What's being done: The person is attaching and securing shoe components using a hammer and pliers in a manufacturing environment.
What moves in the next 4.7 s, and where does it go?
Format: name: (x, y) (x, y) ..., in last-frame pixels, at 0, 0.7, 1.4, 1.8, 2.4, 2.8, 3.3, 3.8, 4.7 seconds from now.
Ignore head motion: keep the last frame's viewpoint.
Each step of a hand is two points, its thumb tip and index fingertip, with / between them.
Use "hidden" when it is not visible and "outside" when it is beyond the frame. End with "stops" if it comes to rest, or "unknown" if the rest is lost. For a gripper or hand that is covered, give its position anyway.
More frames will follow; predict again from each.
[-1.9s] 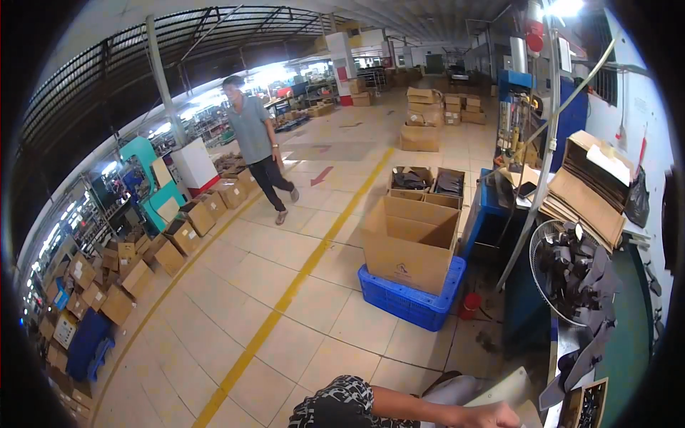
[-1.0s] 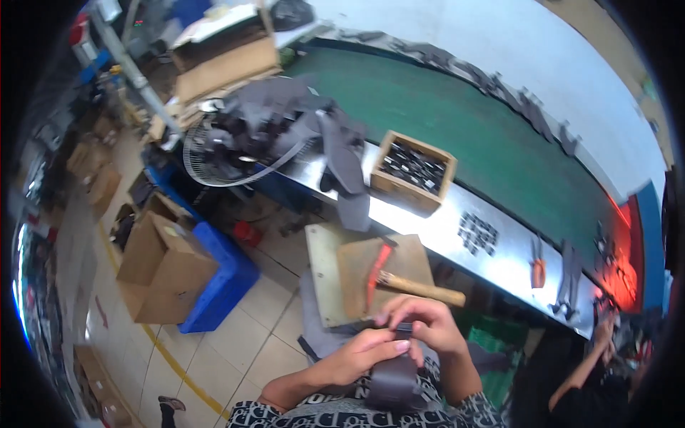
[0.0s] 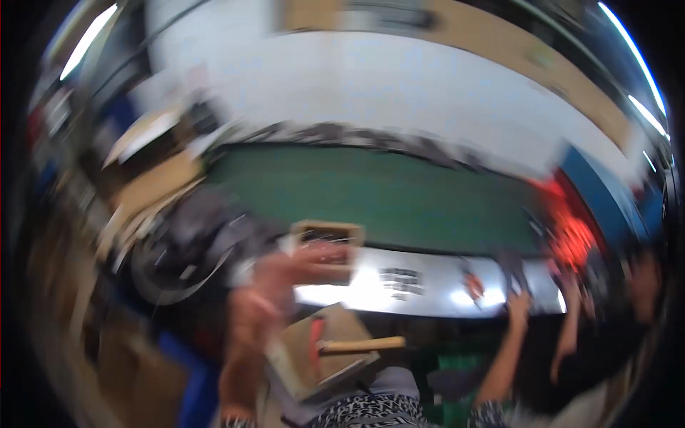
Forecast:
red-headed hammer with wooden handle: (346, 346) (374, 350) (398, 352) (433, 369) (420, 324) (416, 334) (349, 300) (330, 319) (331, 320)
gray heeled shoe sole: hidden hidden (359, 364) (343, 357) (341, 354) (341, 354) (351, 353) (359, 362) (362, 365)
small black heel tip: hidden hidden hidden hidden hidden (366, 353) (322, 315) hidden hidden
left hand: (276, 307)/(301, 272) (371, 358)/(363, 330) (322, 325)/(316, 319) (305, 312)/(302, 297) (341, 269)/(348, 261) (349, 362)/(364, 361) (329, 317)/(318, 307) (335, 329)/(330, 318) (330, 328)/(326, 318)
right hand: (512, 290)/(516, 294) (411, 362)/(396, 337) (404, 371)/(415, 366) (423, 359)/(432, 366) (406, 330)/(400, 328) (378, 353)/(368, 340) (338, 317)/(334, 305) (341, 329)/(331, 318) (341, 324)/(334, 317)

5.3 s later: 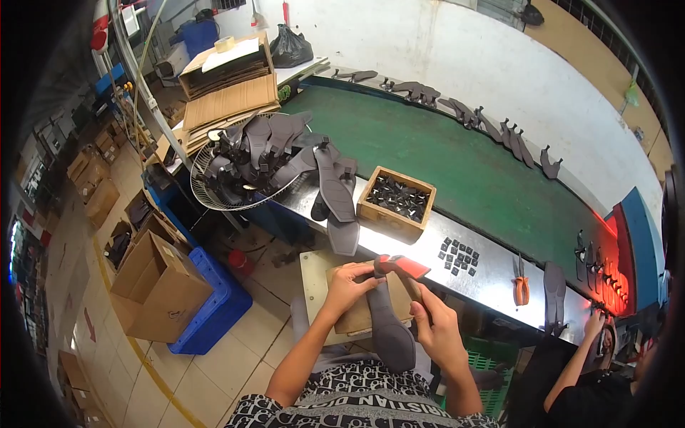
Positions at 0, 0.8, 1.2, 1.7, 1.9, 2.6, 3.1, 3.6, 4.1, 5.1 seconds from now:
red-headed hammer with wooden handle: (410, 281) (433, 306) (426, 284) (391, 298) (391, 298) (391, 298) (391, 302) (441, 288) (410, 301) (494, 422)
gray heeled shoe sole: (387, 324) (389, 327) (387, 365) (389, 397) (394, 406) outside (398, 415) (387, 346) (399, 321) (397, 406)
small black heel tip: (379, 274) (381, 277) (379, 314) (391, 350) (398, 362) (423, 407) (404, 363) (371, 281) hidden hidden
left hand: (380, 281)/(381, 270) (384, 299)/(366, 251) (384, 328)/(383, 319) (398, 364)/(397, 363) (403, 376)/(410, 372) (412, 426)/(398, 421) (408, 386)/(391, 383) (378, 299)/(375, 294) (373, 294)/(371, 275) (484, 401)/(485, 399)
right hand: (412, 306)/(414, 286) (425, 317)/(429, 296) (430, 304)/(433, 282) (400, 353)/(384, 344) (415, 362)/(394, 352) (427, 414)/(413, 394) (394, 322)/(404, 298) (433, 312)/(428, 304) (418, 326)/(420, 313) (483, 427)/(475, 422)

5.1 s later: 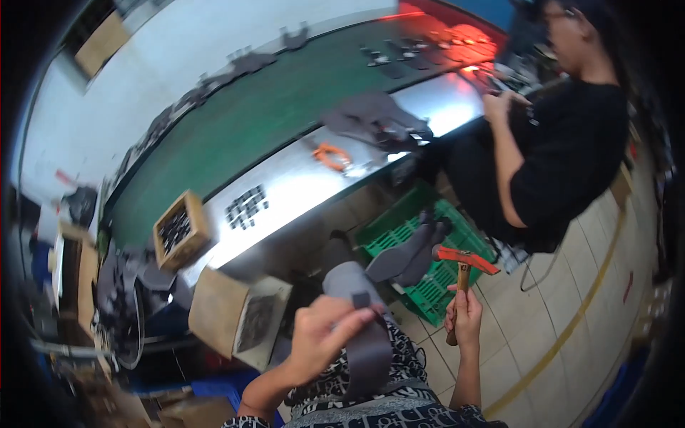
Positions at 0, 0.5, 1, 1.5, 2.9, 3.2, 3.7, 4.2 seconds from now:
red-headed hammer with wooden handle: (463, 278) (517, 295) (487, 279) (391, 242) (455, 243) (399, 259) (271, 232) (192, 260)
gray heeled shoe sole: (367, 349) (401, 260) (401, 260) (401, 260) hidden hidden hidden hidden
gray heeled shoe sole: hidden hidden (336, 111) (84, 244) hidden hidden hidden hidden
gray heeled shoe sole: hidden hidden hidden hidden (236, 165) (219, 329) stops
left hand: (365, 315)/(372, 307) (406, 201)/(403, 190) (329, 132)/(322, 119) (88, 287)/(89, 287) (230, 140)/(231, 120) (213, 287)/(211, 275) (183, 220)/(180, 221) (180, 303)/(165, 300)
right hand: (461, 291)/(449, 290) (511, 304)/(500, 301) (481, 287)/(470, 284) (399, 255)/(387, 256) (444, 259)/(436, 257) (400, 253)/(385, 266) (255, 246)/(263, 249) (184, 293)/(179, 277)

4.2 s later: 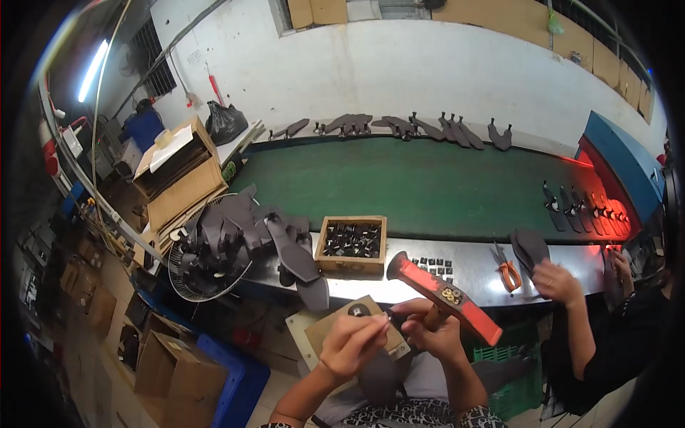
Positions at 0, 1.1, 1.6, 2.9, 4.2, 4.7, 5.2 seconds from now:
red-headed hammer with wooden handle: (440, 308) (418, 330) (374, 295) (390, 323) (371, 340) stops
gray heeled shoe sole: (376, 362) (376, 362) (380, 354) (383, 359) (401, 425) outside outside
small black heel tip: (387, 315) (374, 346) (367, 306) hidden (382, 389) hidden hidden
left hand: (385, 328)/(383, 320) (375, 360)/(371, 354) (367, 313)/(362, 302) (368, 322)/(358, 302) (386, 404)/(389, 402) (403, 416)/(414, 418) outside/(317, 418)
right hand: (404, 325)/(398, 306) (383, 351)/(379, 341) (369, 310)/(366, 300) (393, 343)/(391, 323) (383, 347)/(373, 329) (406, 406)/(388, 398) (410, 402)/(398, 395)

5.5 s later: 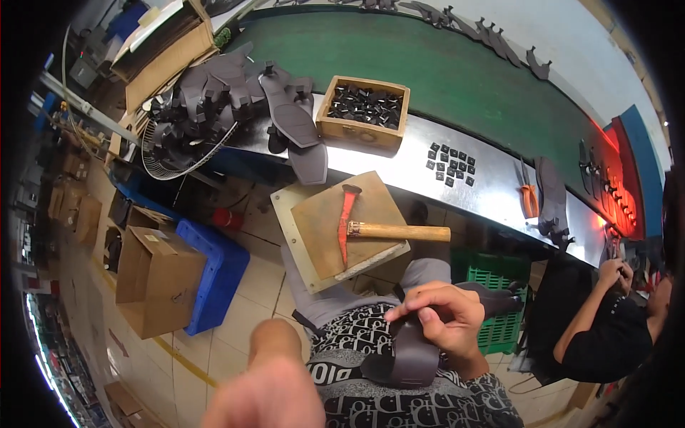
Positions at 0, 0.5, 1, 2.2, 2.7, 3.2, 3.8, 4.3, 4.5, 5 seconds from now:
red-headed hammer with wooden handle: (381, 230) (381, 230) (381, 230) (381, 230) (381, 230) (381, 230) (434, 226) (466, 257) (464, 259) (495, 227)
gray heeled shoe sole: (411, 355) (411, 353) (407, 377) (481, 312) (481, 312) hidden hidden hidden hidden hidden
gray heeled shoe sole: hidden hidden hidden hidden (584, 220) (421, 261) (340, 234) (353, 222) stops
small black heel tip: hidden (431, 297) (424, 317) hidden hidden hidden hidden hidden hidden hidden
left hand: (311, 298)/(335, 269) (415, 316)/(418, 293) (421, 332)/(396, 341) (439, 287)/(444, 286) (432, 288)/(437, 277) (424, 255)/(423, 213) (335, 215)/(325, 195) (351, 105)/(351, 95) (349, 103)/(348, 96) (401, 123)/(400, 128)
right hand: (417, 314)/(407, 303) (429, 307)/(416, 275) (422, 323)/(410, 305) (528, 300)/(538, 296) (599, 249)/(605, 243) (437, 225)/(440, 197) (436, 252)/(449, 250) (453, 259)/(452, 268) (452, 261)/(458, 247) (466, 229)/(463, 216)

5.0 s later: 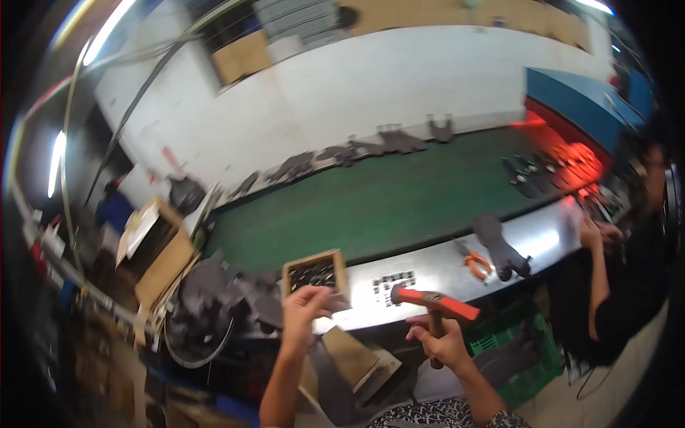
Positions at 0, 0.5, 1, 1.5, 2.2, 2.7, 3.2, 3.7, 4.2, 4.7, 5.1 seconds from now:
red-headed hammer with wooden handle: (435, 317) (370, 364) (339, 343) (317, 343) (316, 349) (326, 365) (325, 375) (345, 343) (340, 375) stops
gray heeled shoe sole: (330, 383) (330, 383) (332, 381) (352, 393) (357, 394) (351, 394) (356, 394) (358, 394) outside outside outside
small black heel tip: hidden (330, 388) (318, 365) hidden hidden hidden hidden (326, 358) (324, 418) outside (357, 411)
left hand: (322, 291)/(326, 292) (329, 397)/(319, 388) (323, 359)/(293, 336) (326, 359)/(316, 352) (326, 359)/(322, 349) (323, 360)/(319, 348) (337, 367)/(298, 341) (331, 370)/(324, 361) outside outside (365, 423)/outside
right hand: (412, 333)/(407, 324) (343, 392)/(335, 377) (327, 371)/(325, 362) (323, 353)/(317, 346) (327, 360)/(321, 352) (336, 383)/(330, 363) (343, 389)/(330, 370) (358, 364)/(350, 349) (357, 379)/(339, 368) outside/(322, 427) (357, 399)/(349, 420)

